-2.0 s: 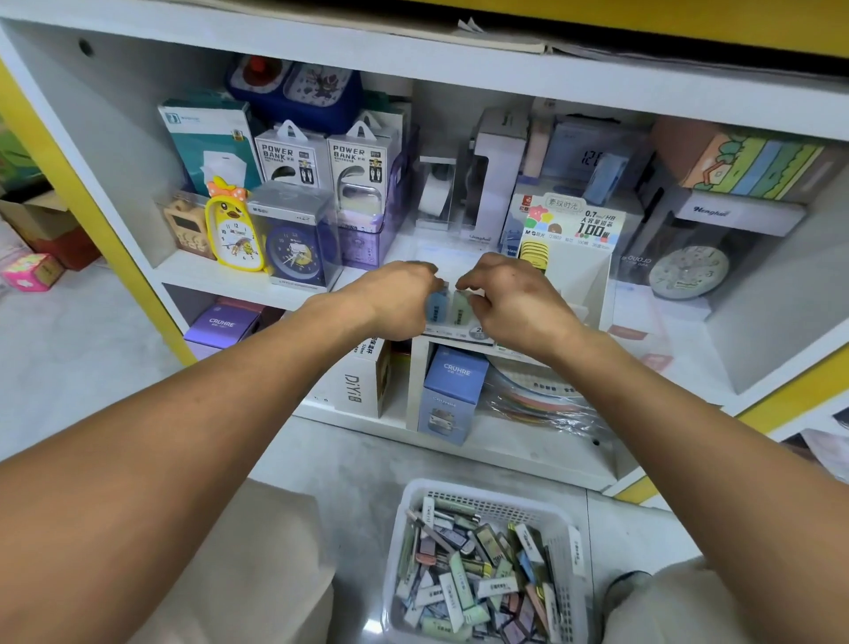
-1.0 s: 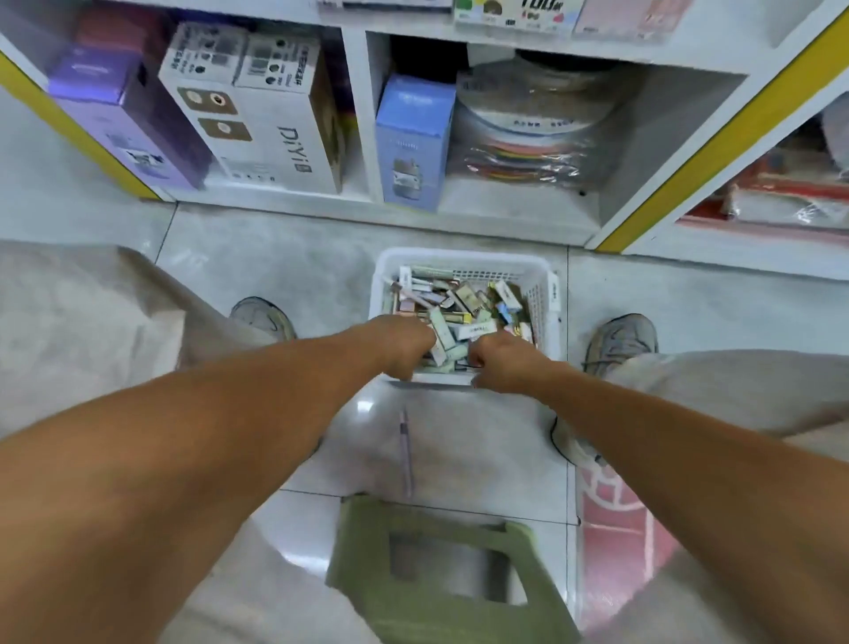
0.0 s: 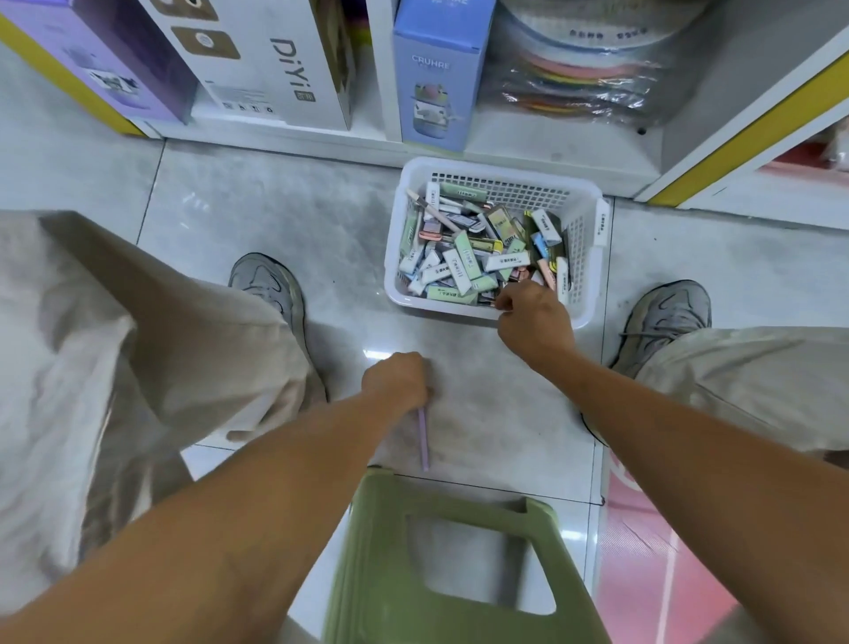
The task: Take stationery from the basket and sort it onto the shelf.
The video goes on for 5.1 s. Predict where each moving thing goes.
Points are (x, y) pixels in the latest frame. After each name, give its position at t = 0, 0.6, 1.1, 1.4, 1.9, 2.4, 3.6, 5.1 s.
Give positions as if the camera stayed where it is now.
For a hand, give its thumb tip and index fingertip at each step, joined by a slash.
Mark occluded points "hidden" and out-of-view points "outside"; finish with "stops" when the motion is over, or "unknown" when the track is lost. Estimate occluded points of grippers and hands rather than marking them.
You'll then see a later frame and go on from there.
purple pen: (423, 428) (439, 405) hidden hidden hidden hidden (514, 172) hidden
left hand: (417, 393)/(413, 383) (469, 368)/(459, 369) (446, 236)/(458, 231) (476, 278)/(475, 258) (470, 276)/(488, 253) (451, 286)/(480, 240) (483, 234)/(488, 210) outside
right hand: (515, 314)/(500, 305) (530, 290)/(517, 285) (503, 269)/(505, 233) (506, 288)/(496, 263) (519, 288)/(506, 255) (523, 291)/(523, 245) (560, 253)/(556, 215) unknown

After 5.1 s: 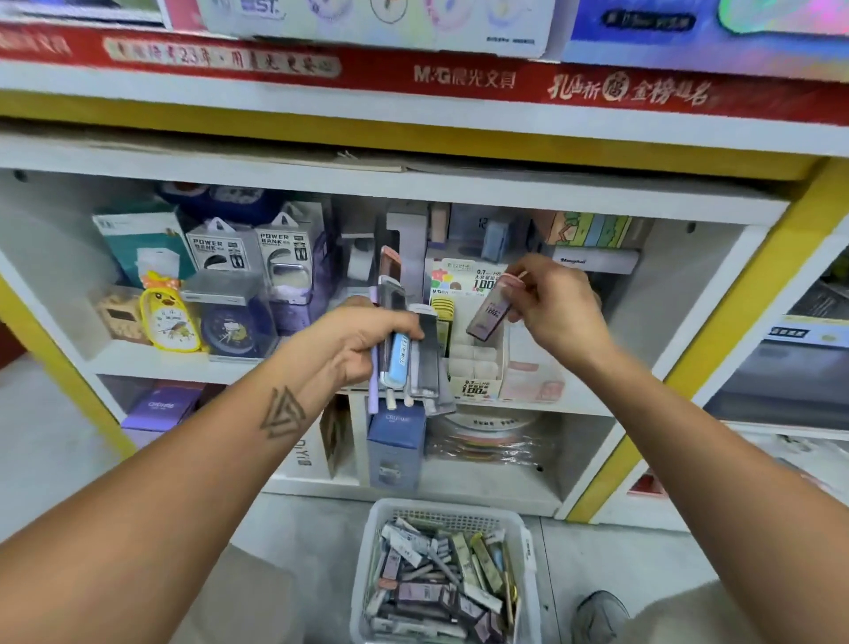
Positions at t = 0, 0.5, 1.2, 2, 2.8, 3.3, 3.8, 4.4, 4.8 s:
purple pen: (374, 365) (384, 353) (396, 357) (379, 363) (389, 365) (398, 363) (396, 360) (406, 360) (416, 362)
blue eraser: (399, 359) (406, 350) (420, 354) (399, 349) (410, 349) (418, 350) (418, 353) (427, 350) (435, 344)
pink-capped pencil lead case: (491, 311) (467, 316) hidden hidden (463, 310) stops
white-capped pencil lead case: (424, 353) (431, 345) (447, 350) (470, 327) (491, 321) hidden hidden hidden (489, 310)
white-capped pencil lead case: hidden hidden (461, 378) (433, 353) (443, 352) (448, 352) (449, 355) (456, 352) (486, 326)
pink-capped pencil lead case: (389, 267) (395, 265) (413, 266) (380, 264) (390, 263) (399, 265) (405, 264) (411, 261) (413, 261)
white-capped pencil lead case: hidden hidden (414, 297) (389, 295) (400, 295) (408, 298) (413, 297) (419, 295) (421, 292)
left hand: (420, 338)/(416, 322) (422, 335)/(420, 321) (440, 339)/(445, 319) (422, 329)/(416, 316) (433, 334)/(430, 319) (440, 333)/(436, 320) (443, 335)/(441, 320) (453, 330)/(452, 314) (454, 326)/(449, 319)
right hand: (506, 285)/(506, 278) (474, 292)/(473, 292) (458, 293)/(453, 298) (480, 289)/(489, 286) (495, 301)/(498, 294) (476, 300)/(470, 289) (465, 305)/(477, 308) (447, 310)/(444, 314) (510, 294)/(506, 292)

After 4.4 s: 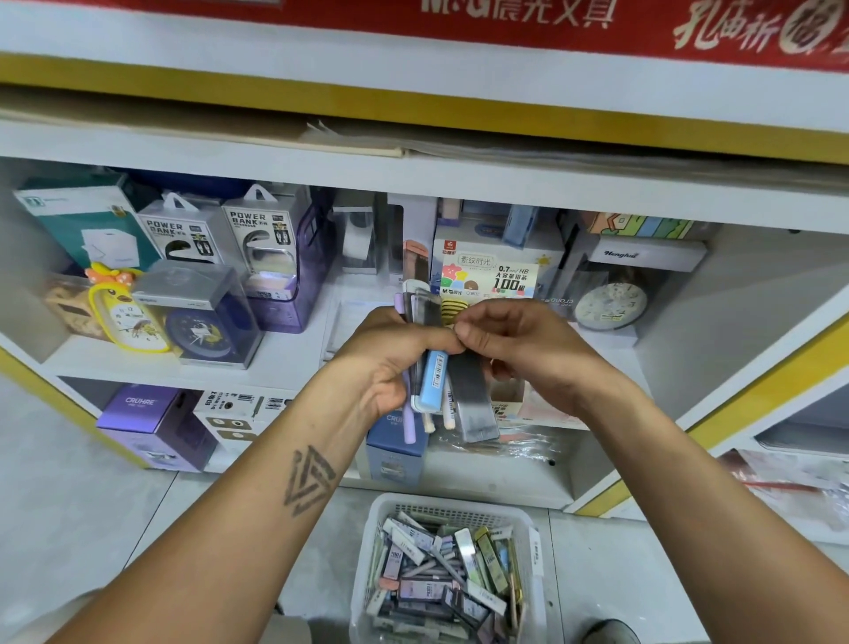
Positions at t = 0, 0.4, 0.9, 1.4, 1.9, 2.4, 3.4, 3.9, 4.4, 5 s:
purple pen: (407, 392) (420, 393) (421, 396) (438, 408) (411, 434) (411, 430) (422, 432) (424, 391) (427, 401) (429, 403)
blue eraser: (434, 380) (444, 370) (448, 389) (458, 413) (431, 387) (443, 382) (452, 391) (430, 348) (443, 371) (446, 372)
pale pink pen: hidden (458, 398) (461, 420) (463, 444) (440, 418) (440, 431) (447, 435) (447, 374) (453, 396) (459, 397)
pale pink pen: hidden (439, 413) (441, 430) (448, 456) (436, 446) (426, 438) hidden hidden hidden (451, 425)
white-capped pencil lead case: (471, 390) (508, 348) (512, 327) (511, 332) (510, 338) (510, 338) (510, 338) hidden hidden hidden
pink-capped pencil lead case: (415, 264) (419, 262) (443, 277) (482, 294) (516, 308) (488, 323) hidden hidden hidden (483, 326)
white-capped pencil lead case: (424, 308) (428, 303) (446, 317) (475, 342) (431, 357) (424, 363) (492, 310) (470, 304) (498, 344) (518, 321)
pink-capped pencil lead case: hidden hidden hidden hidden hidden hidden hidden (412, 297) (447, 304) (441, 320)
left hand: (467, 356)/(466, 332) (468, 348)/(461, 337) (477, 374)/(471, 357) (496, 399)/(494, 389) (465, 378)/(469, 368) (481, 362)/(473, 359) (487, 382)/(485, 371) (464, 315)/(460, 314) (481, 349)/(483, 337) (480, 350)/(478, 347)
right hand: (460, 332)/(456, 333) (539, 304)/(535, 302) (525, 295)/(523, 296) (482, 282)/(479, 295) (542, 271)/(546, 269) (493, 300)/(494, 292) (517, 279)/(512, 281) (497, 350)/(492, 321) (494, 303)/(498, 286) (522, 295)/(526, 278)

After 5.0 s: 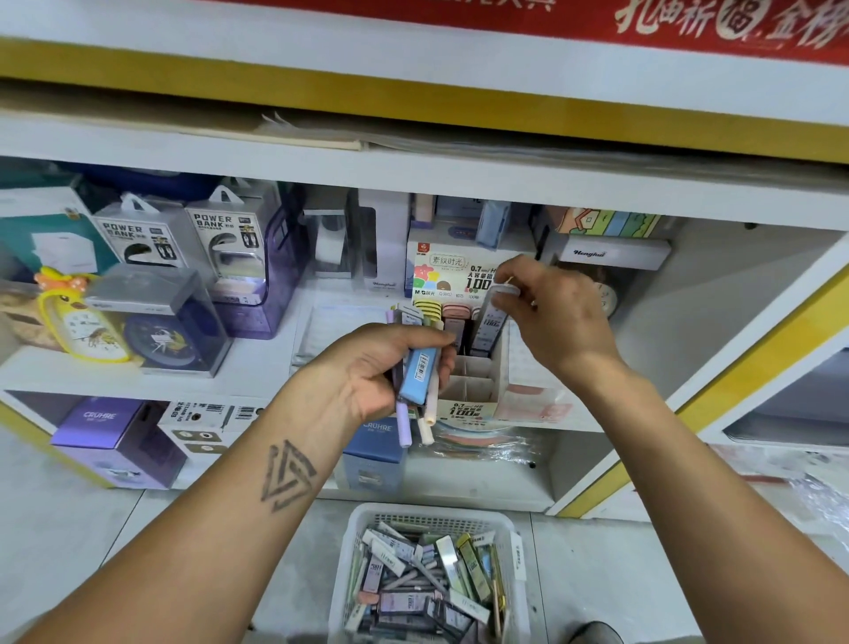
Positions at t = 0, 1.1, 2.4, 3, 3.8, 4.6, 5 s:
purple pen: (402, 405) (395, 387) (401, 386) (399, 395) (331, 378) (357, 380) (286, 356)
blue eraser: (419, 373) (424, 379) (440, 367) (450, 379) (365, 350) (418, 329) (406, 344)
green eraser: hidden hidden hidden hidden (344, 319) (379, 321) (291, 300)
pale pink pen: (432, 398) (420, 413) (442, 408) (436, 423) (363, 394) (388, 379) (310, 352)
pale pink pen: (424, 428) (416, 443) (422, 421) (417, 427) (347, 388) (371, 380) (296, 351)
white-capped pencil lead case: (491, 320) (484, 338) stops
pink-capped pencil lead case: (413, 320) (499, 292) hidden hidden hidden hidden hidden
left hand: (453, 350)/(451, 347) (450, 370)/(456, 360) (453, 353)/(458, 344) (462, 368)/(472, 367) (372, 339)/(384, 340) (396, 334)/(403, 338) (316, 317)/(317, 314)
right hand: (495, 295)/(498, 278) (528, 255)/(537, 253) (448, 331)/(448, 327) (437, 322)/(438, 311) (440, 313)/(435, 301) (445, 314)/(437, 303) (425, 334)/(417, 322)

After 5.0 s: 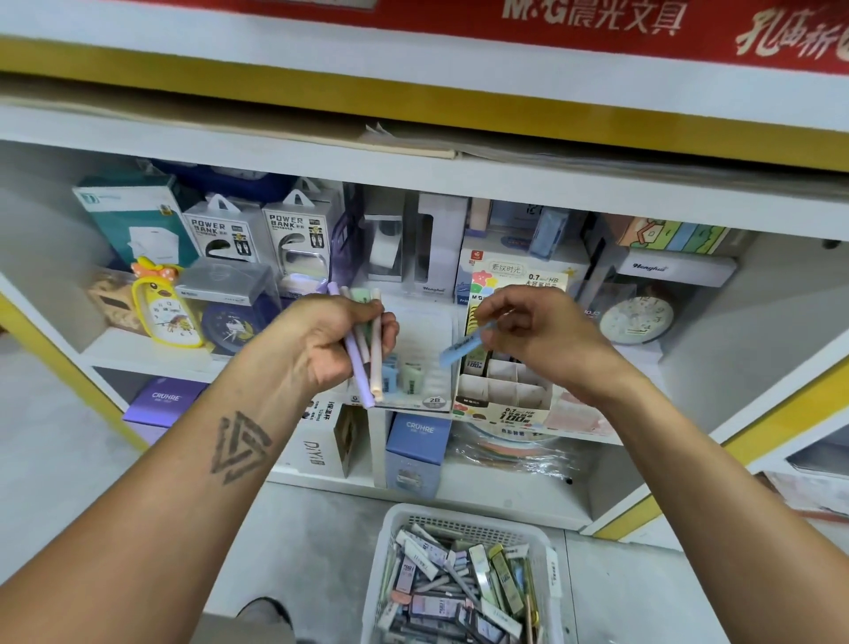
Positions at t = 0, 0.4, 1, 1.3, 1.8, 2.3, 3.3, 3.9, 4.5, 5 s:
purple pen: (353, 349) (332, 358) (288, 364) (283, 371) (286, 371) (343, 380) (495, 375) (479, 375) (490, 393) (506, 406)
blue eraser: (466, 345) (438, 339) (385, 346) (378, 353) (381, 359) hidden hidden hidden hidden hidden
green eraser: (361, 297) (336, 299) (295, 307) (297, 311) (299, 313) (376, 323) (528, 336) (511, 336) (526, 357) (557, 379)
pale pink pen: (375, 348) (354, 352) (320, 353) (317, 363) (320, 365) (383, 381) (603, 322) (576, 304) (571, 310) (571, 310)
pale pink pen: (362, 345) (341, 353) (305, 363) (300, 370) (303, 371) (363, 372) (510, 371) (494, 373) (506, 391) (526, 403)
left hand: (382, 315)/(385, 312) (360, 316)/(361, 312) (315, 337)/(329, 328) (319, 344)/(336, 341) (322, 345)/(337, 345) (393, 352)/(407, 356) (541, 345)/(551, 342) (524, 346)/(536, 340) (533, 366)/(545, 367) (565, 378)/(572, 376)
right hand: (485, 337)/(478, 325) (468, 334)/(455, 311) (404, 338)/(392, 324) (398, 341)/(385, 333) (409, 349)/(381, 340) (391, 312)/(389, 312) (644, 299)/(636, 299) (597, 300)/(585, 295) (561, 404)/(585, 427) (567, 342)/(568, 342)

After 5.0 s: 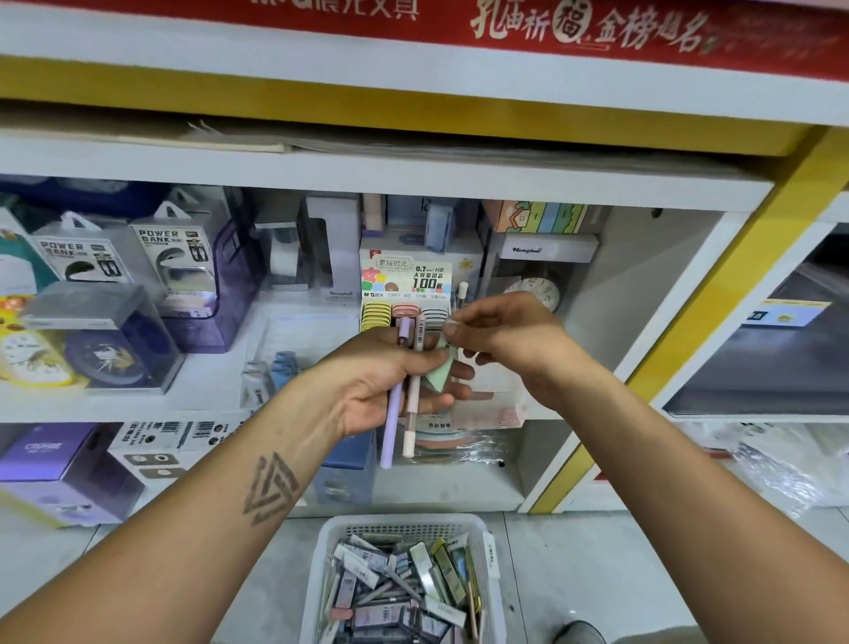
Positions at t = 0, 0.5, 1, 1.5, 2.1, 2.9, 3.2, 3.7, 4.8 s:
purple pen: (395, 396) (298, 377) (215, 373) (207, 380) (209, 385) (342, 333) (387, 364) (419, 372) (440, 355)
green eraser: (442, 363) (365, 342) (335, 326) (322, 359) (310, 363) hidden hidden hidden hidden
pale pink pen: (414, 389) (307, 387) (223, 356) (219, 362) (221, 369) (338, 295) (485, 295) (474, 320) hidden
left hand: (446, 360)/(456, 358) (348, 319)/(352, 332) (230, 330)/(238, 325) (224, 334)/(236, 331) (227, 343)/(242, 338) (340, 294)/(344, 290) (410, 317)/(420, 321) (428, 336)/(440, 328) (452, 336)/(449, 323)
right hand: (447, 325)/(449, 325) (369, 356)/(369, 348) (343, 318)/(344, 300) (335, 349)/(325, 338) (320, 349)/(325, 355) (381, 338)/(385, 328) (514, 265)/(511, 261) (485, 290)/(487, 289) (477, 287)/(474, 287)

